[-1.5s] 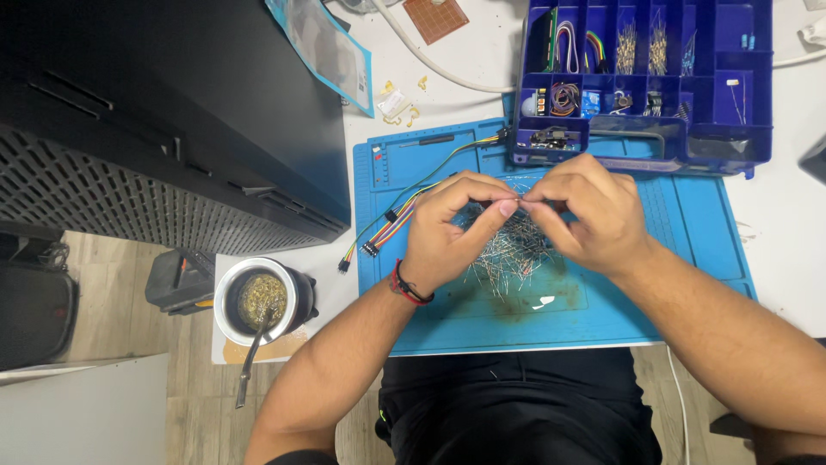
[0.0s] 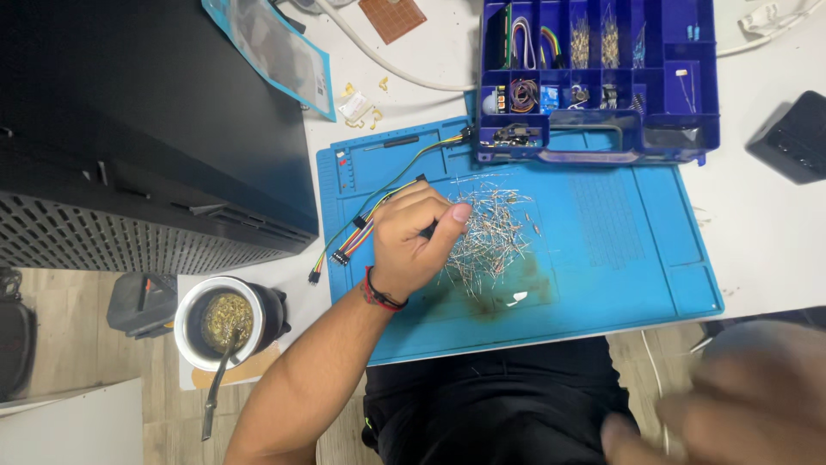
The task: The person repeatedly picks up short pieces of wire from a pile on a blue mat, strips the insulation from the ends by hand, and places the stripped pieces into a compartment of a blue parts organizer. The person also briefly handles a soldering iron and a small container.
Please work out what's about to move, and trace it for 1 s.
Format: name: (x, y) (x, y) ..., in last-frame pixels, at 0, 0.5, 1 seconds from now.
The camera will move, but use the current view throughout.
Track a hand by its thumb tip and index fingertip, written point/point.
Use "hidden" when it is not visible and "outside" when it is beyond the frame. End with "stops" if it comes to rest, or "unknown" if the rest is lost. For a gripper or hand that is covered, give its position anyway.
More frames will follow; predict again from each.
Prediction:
left hand: (467, 202)/(457, 236) (463, 196)/(452, 229) (483, 233)/(441, 256)

